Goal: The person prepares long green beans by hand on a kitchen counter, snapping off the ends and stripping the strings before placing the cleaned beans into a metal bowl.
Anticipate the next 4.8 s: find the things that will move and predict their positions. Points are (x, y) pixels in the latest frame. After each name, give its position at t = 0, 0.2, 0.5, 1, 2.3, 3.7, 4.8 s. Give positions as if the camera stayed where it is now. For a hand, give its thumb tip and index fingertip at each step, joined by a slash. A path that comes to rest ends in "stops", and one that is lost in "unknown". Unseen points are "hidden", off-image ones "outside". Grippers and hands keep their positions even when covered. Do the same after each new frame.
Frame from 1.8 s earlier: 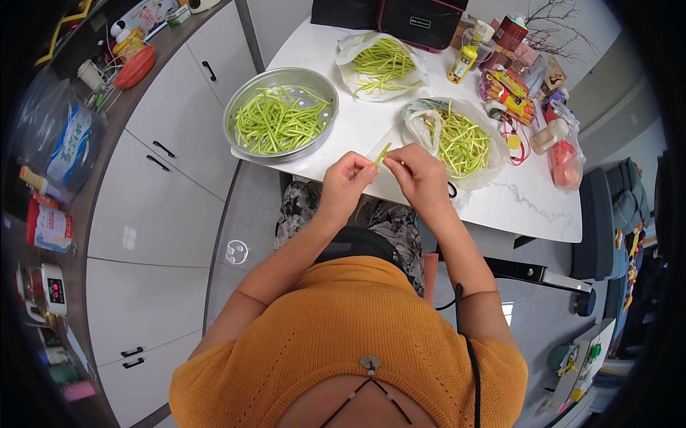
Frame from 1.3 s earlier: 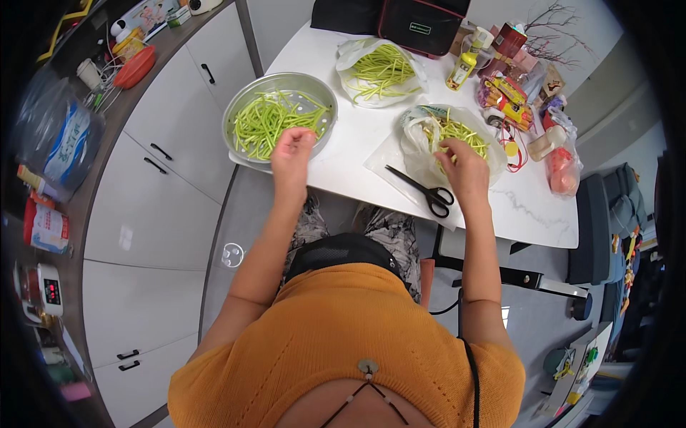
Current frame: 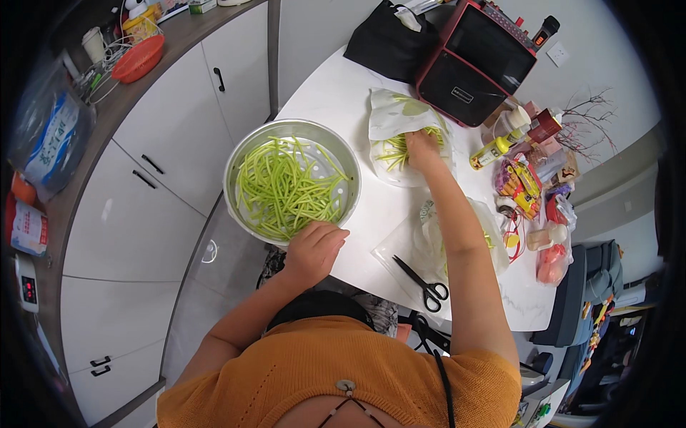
bunch of long green beans: (405, 148) (403, 147) (404, 149) (406, 160) (381, 235) (380, 231) (393, 251)
left hand: (340, 241)/(345, 231) (338, 245)/(346, 237) (340, 247)/(347, 239) (327, 243)/(332, 237) (345, 261)/(350, 253) (315, 246)/(311, 245) (324, 260)/(324, 255)
right hand: (416, 154)/(410, 130) (416, 151)/(410, 127) (418, 156)/(408, 133) (415, 168)/(407, 162) (392, 241)/(382, 231) (383, 252)/(380, 245) (432, 276)/(434, 270)

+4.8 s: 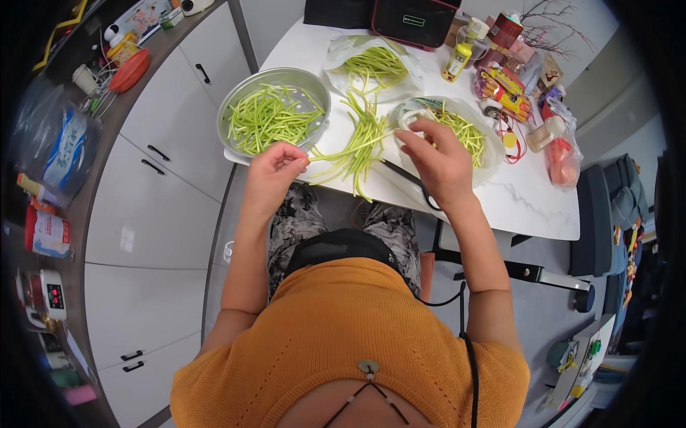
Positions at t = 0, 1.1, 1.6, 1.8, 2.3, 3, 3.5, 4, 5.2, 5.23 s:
long green bean: (352, 149) (384, 157) (392, 175) (390, 174) (367, 171) (325, 142) (284, 118) hidden hidden hidden
left hand: (304, 160)/(304, 156) (359, 185)/(362, 182) (366, 192)/(368, 189) (367, 192)/(371, 188) (354, 176)/(359, 173) (340, 160)/(343, 154) (275, 125)/(267, 116) (332, 168)/(331, 157) (347, 174)/(349, 169) (348, 175)/(350, 170)
right hand: (410, 149)/(405, 137) (414, 160)/(390, 142) (415, 151)/(397, 153) (409, 151)/(396, 148) (384, 180)/(390, 177) (403, 160)/(402, 155) (382, 179)/(381, 173) (379, 159)/(378, 155) (387, 169)/(384, 168) (387, 171)/(384, 168)

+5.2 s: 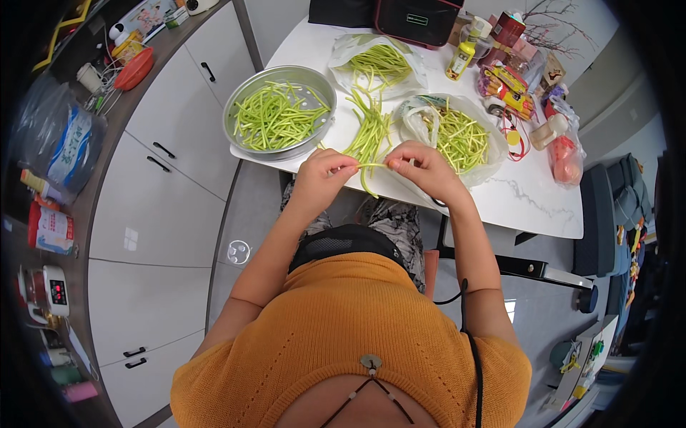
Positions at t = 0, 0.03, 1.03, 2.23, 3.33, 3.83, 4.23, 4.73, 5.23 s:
long green bean: hidden hidden hidden (398, 98) (372, 162) (374, 156) (377, 157) (382, 171) (375, 165)
left hand: (352, 170)/(354, 164) (353, 170)/(355, 165) (350, 162)/(353, 157) (352, 169)/(354, 164) (344, 157)/(350, 151) (356, 168)/(357, 161) (359, 171)/(362, 164) (370, 181)/(371, 175) (360, 170)/(362, 163)
right hand: (392, 165)/(389, 163) (391, 166)/(389, 164) (439, 143)/(438, 141) (420, 118)/(422, 122) (399, 166)/(391, 175) (395, 167)/(385, 155) (390, 171)/(379, 146) (390, 163)/(383, 157) (399, 163)/(382, 159)

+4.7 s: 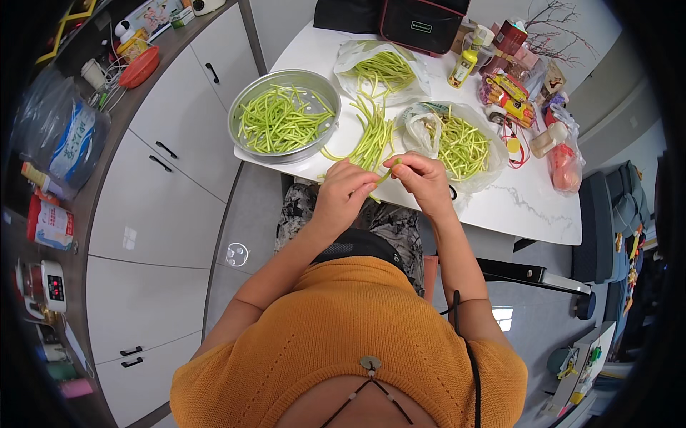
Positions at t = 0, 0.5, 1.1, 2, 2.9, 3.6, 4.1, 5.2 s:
left hand: (373, 186)/(374, 180) (363, 174)/(366, 168) (364, 174)/(367, 166) (370, 180)/(370, 173) (366, 179)/(368, 171) (361, 172)/(368, 162) (369, 181)/(373, 171) (367, 180)/(368, 173)
right hand: (393, 168)/(386, 163) (403, 168)/(386, 164) (410, 182)/(383, 163) (405, 167)/(393, 162) (395, 177)/(383, 161) (421, 171)/(390, 164) (399, 178)/(390, 162) (403, 168)/(400, 160)

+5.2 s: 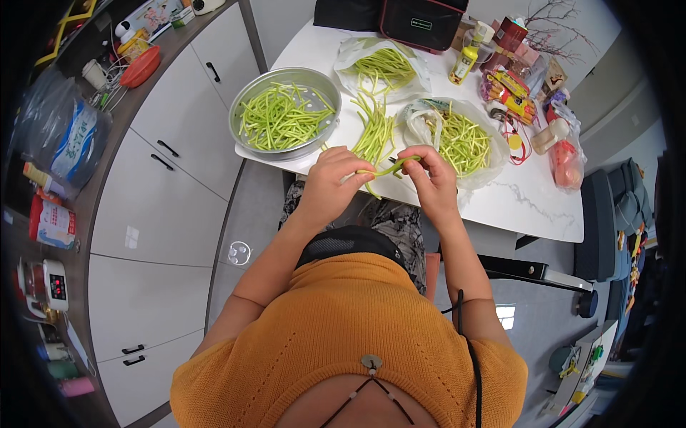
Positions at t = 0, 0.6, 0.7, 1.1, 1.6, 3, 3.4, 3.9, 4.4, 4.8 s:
long green bean: (390, 169) (386, 153) (381, 153) (374, 161) (375, 162) (383, 166) (379, 165) (383, 159) (373, 154) (362, 162)
left hand: (367, 176)/(368, 169) (359, 164)/(363, 160) (349, 154)/(355, 150) (360, 157)/(364, 152) (365, 163)/(369, 157) (372, 175)/(374, 177) (342, 155)/(345, 135) (358, 171)/(370, 159) (359, 164)/(361, 163) (342, 154)/(346, 148)
right hand: (404, 164)/(400, 157) (398, 156)/(396, 148) (394, 159)/(393, 151) (384, 167)/(385, 158) (382, 168)/(384, 161) (389, 160)/(388, 159) (403, 159)/(404, 158) (399, 157)/(401, 152) (394, 162)/(394, 158) (381, 176)/(381, 166)

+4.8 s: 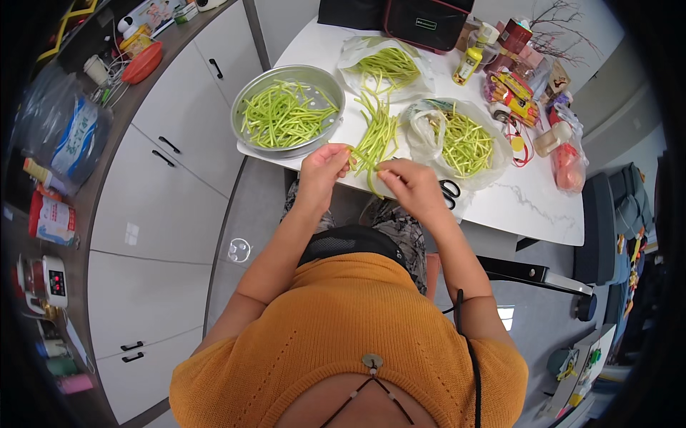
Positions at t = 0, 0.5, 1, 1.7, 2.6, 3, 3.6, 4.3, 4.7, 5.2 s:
long green bean: hidden hidden hidden hidden (399, 151) (388, 154) (397, 154) (387, 158) (389, 156) (387, 167)
left hand: (345, 152)/(350, 147) (337, 152)/(343, 149) (347, 161)/(353, 161) (351, 164)/(357, 164) (357, 164)/(359, 157) (352, 162)/(351, 156) (368, 174)/(368, 169) (356, 175)/(360, 171) (358, 174)/(362, 170) (372, 186)/(375, 177)
right hand: (384, 175)/(385, 165) (467, 140)/(472, 132) (392, 155)/(388, 149) (397, 149)/(395, 144) (426, 145)/(425, 136) (426, 153)/(420, 141) (422, 143)/(418, 140) (472, 130)/(476, 119) (422, 148)/(423, 142) (403, 163)/(404, 160)

